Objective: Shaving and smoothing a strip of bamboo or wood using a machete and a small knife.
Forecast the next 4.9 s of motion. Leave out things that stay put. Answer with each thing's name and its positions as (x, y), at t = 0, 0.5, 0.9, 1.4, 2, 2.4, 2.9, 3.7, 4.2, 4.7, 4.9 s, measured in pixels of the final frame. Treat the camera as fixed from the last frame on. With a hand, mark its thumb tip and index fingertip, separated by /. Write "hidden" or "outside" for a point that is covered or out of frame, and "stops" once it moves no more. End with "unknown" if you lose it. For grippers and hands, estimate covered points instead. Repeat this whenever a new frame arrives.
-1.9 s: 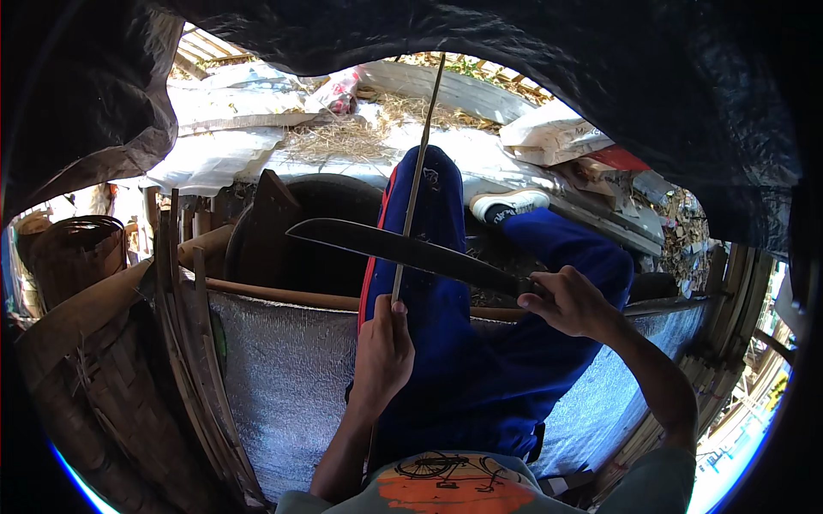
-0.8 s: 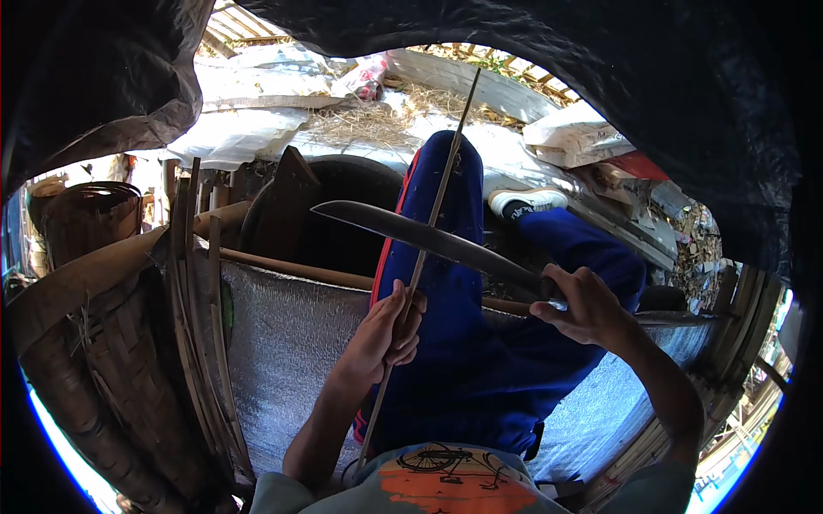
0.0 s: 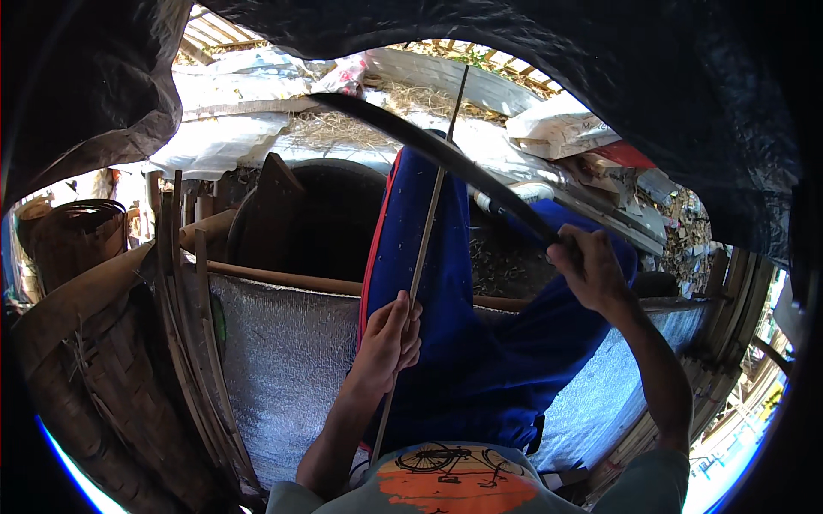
long dark-bladed machete: (444, 154) (417, 259) (441, 148) (406, 271) (483, 119) (422, 161) (415, 233) (402, 294) (441, 200) (428, 179) (410, 230)
long thin bamboo strip: (419, 266) (417, 267) (424, 267) (415, 258) (424, 267) (371, 262) (406, 261) (409, 271) (403, 276) (398, 246) (393, 241)
left hand: (398, 291)/(416, 320) (400, 294)/(416, 322) (402, 299)/(418, 325) (396, 297)/(413, 324) (402, 300)/(420, 325) (362, 302)/(382, 324) (397, 291)/(404, 316) (409, 298)/(409, 308) (404, 312)/(406, 308) (399, 254)/(392, 254) (395, 249)/(386, 248)
right hand: (545, 247)/(568, 251) (513, 296)/(545, 287) (509, 229)/(538, 236) (500, 307)/(536, 299) (542, 202)/(562, 218) (500, 250)/(519, 266) (505, 288)/(534, 288) (498, 318)/(534, 307) (518, 269)/(541, 276) (508, 247)/(533, 257) (502, 282)/(529, 283)

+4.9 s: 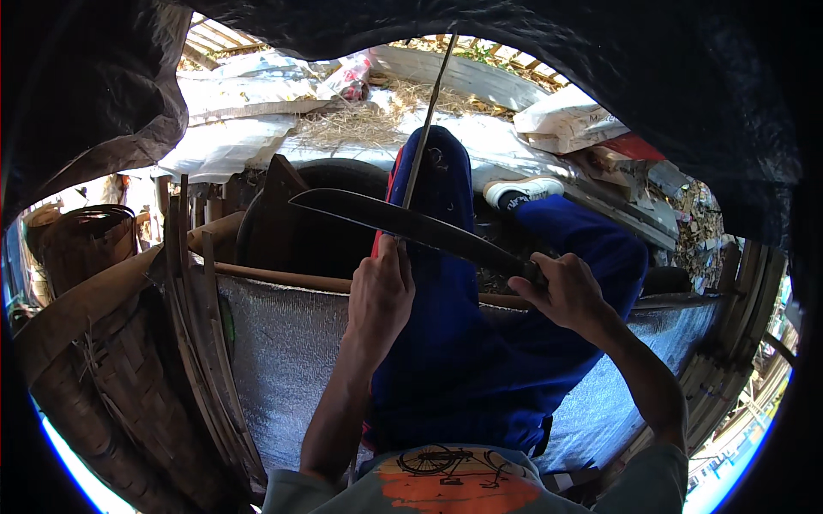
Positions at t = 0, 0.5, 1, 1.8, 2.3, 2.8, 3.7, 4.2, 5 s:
long dark-bladed machete: (417, 227) (404, 257) (427, 182) (403, 217) (401, 221) (390, 212) (406, 221) (383, 243) (396, 210)
left hand: (401, 247)/(393, 246) (410, 262)/(407, 254) (411, 263)/(407, 280) (411, 263)/(406, 277) (408, 260)/(403, 278) (406, 259)/(404, 275) (409, 256)/(406, 274) (400, 257)/(398, 263) (399, 254)/(396, 274)
right hand: (510, 279)/(539, 280) (503, 291)/(541, 282) (511, 257)/(546, 256) (488, 263)/(529, 263) (488, 266)/(528, 258) (482, 262)/(524, 259) (489, 253)/(531, 248) (479, 275)/(525, 267) (480, 246)/(524, 243)

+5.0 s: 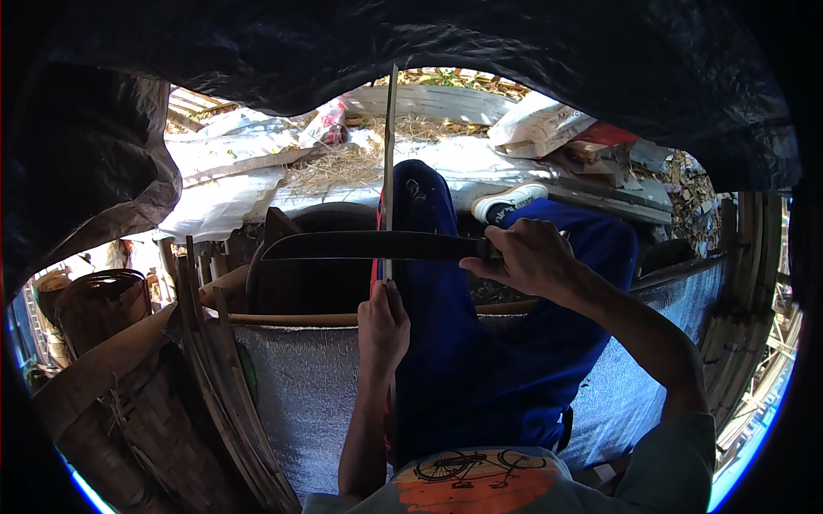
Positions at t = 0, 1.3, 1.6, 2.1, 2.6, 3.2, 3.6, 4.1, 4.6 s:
long dark-bladed machete: (383, 244) (384, 253) (400, 173) (452, 97) (413, 218) (403, 260) (427, 209) (446, 110) (451, 105)
long thin bamboo strip: (387, 272) (387, 272) (390, 270) (382, 271) (399, 296) (405, 292) (416, 294) (407, 294) (402, 298)
left hand: (394, 284)/(395, 303) (392, 285)/(394, 304) (398, 288)/(397, 306) (391, 309)/(391, 322) (403, 346)/(400, 358) (409, 330)/(406, 345) (419, 337)/(416, 351) (413, 341)/(410, 354) (405, 366)/(403, 368)
right hand: (464, 263)/(507, 252) (470, 267)/(511, 249) (474, 208)/(515, 204) (515, 141)/(543, 147) (491, 236)/(520, 225) (508, 291)/(536, 289) (507, 239)/(538, 233) (528, 168)/(558, 178) (521, 163)/(539, 164)

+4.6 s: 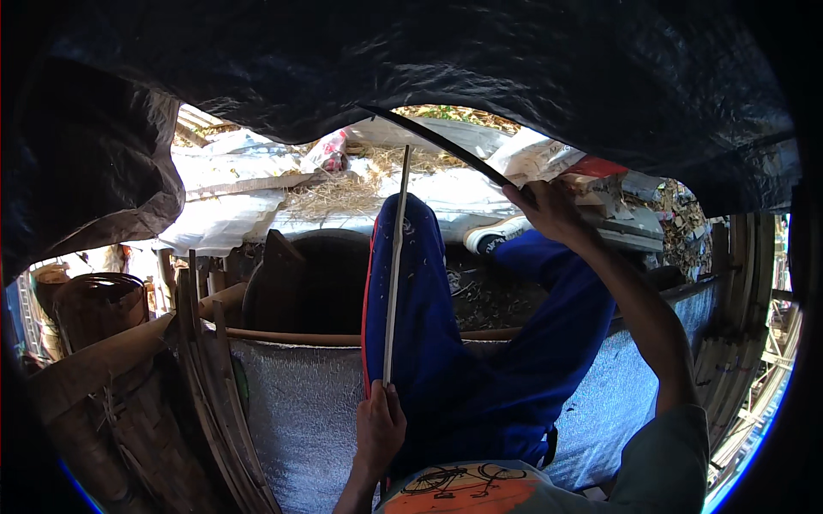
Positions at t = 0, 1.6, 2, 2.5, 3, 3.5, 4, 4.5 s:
long dark-bladed machete: (444, 144) (432, 209) (405, 242) (401, 257) (392, 295) (418, 219) (386, 268) (386, 317)
long thin bamboo strip: (391, 324) (361, 299) (388, 317) (385, 309) (389, 313) stops
left hand: (391, 387)/(390, 389) (373, 300)/(364, 302) (377, 314)/(395, 341) (381, 310)/(390, 342) (383, 316)/(397, 349) stops
right hand: (507, 200)/(524, 200) (502, 298)/(492, 272) (482, 285)/(496, 282) (483, 287)/(505, 283) (477, 305)/(502, 289) (483, 267)/(504, 256) (466, 294)/(490, 281) (466, 318)/(490, 297)

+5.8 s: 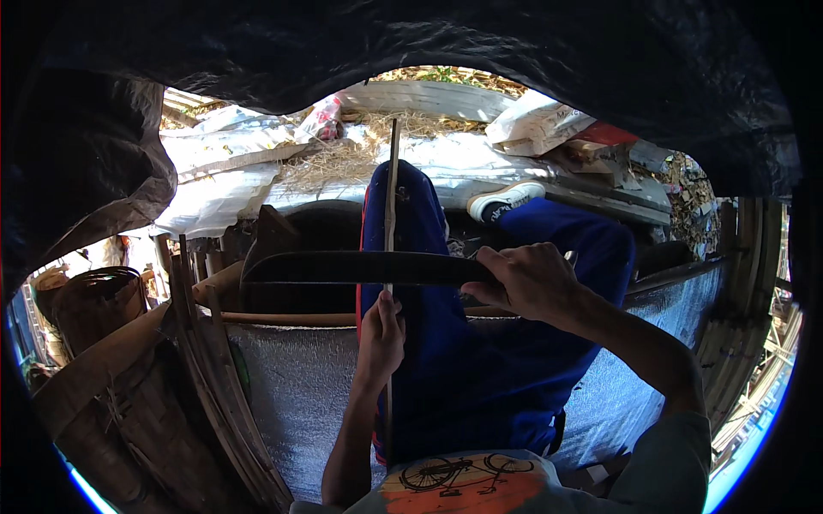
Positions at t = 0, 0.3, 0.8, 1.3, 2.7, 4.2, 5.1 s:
long dark-bladed machete: (378, 267) (406, 171) (398, 219) (375, 233) (401, 221) (377, 285) (379, 275)
right hand: (466, 283)/(491, 263) (490, 228)/(512, 219) (470, 249)/(497, 234) (479, 254)/(498, 237) (475, 255)/(498, 237) (465, 310)/(492, 282) (465, 293)/(492, 271)

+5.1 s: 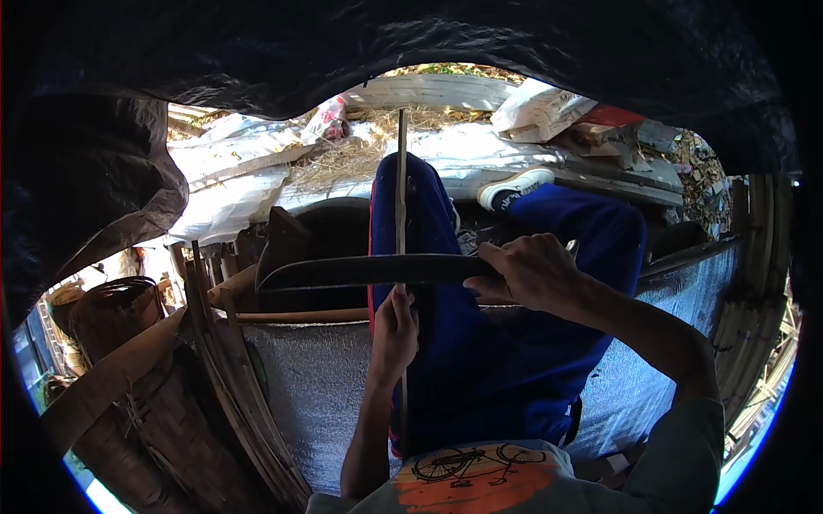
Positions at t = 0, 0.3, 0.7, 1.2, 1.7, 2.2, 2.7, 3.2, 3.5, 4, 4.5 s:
long dark-bladed machete: (383, 269) (376, 270) (389, 112) (389, 95) (414, 219) (428, 147) (413, 175) (429, 105) (409, 206) (335, 362) (314, 388)
long thin bamboo strip: (400, 285) (398, 287) (390, 294) (410, 279) (411, 277) (412, 279) (402, 279) (358, 289) (282, 333) (228, 372) (231, 401)
left hand: (396, 285)/(414, 314) (392, 286)/(410, 314) (383, 311)/(408, 323) (401, 242)/(423, 248) (405, 249)/(424, 274) (407, 246)/(426, 273) (400, 244)/(421, 265) (341, 255)/(379, 268) (243, 305)/(303, 307) (183, 340)/(231, 328) (197, 380)/(225, 368)
right hand: (469, 280)/(495, 258) (473, 279)/(499, 258) (432, 219)/(455, 207) (407, 184)/(420, 190) (508, 239)/(526, 225) (511, 199)/(528, 192) (513, 211)/(528, 203) (525, 149)/(541, 146) (492, 207)/(508, 175) (356, 346)/(340, 319) (324, 374)/(312, 355)

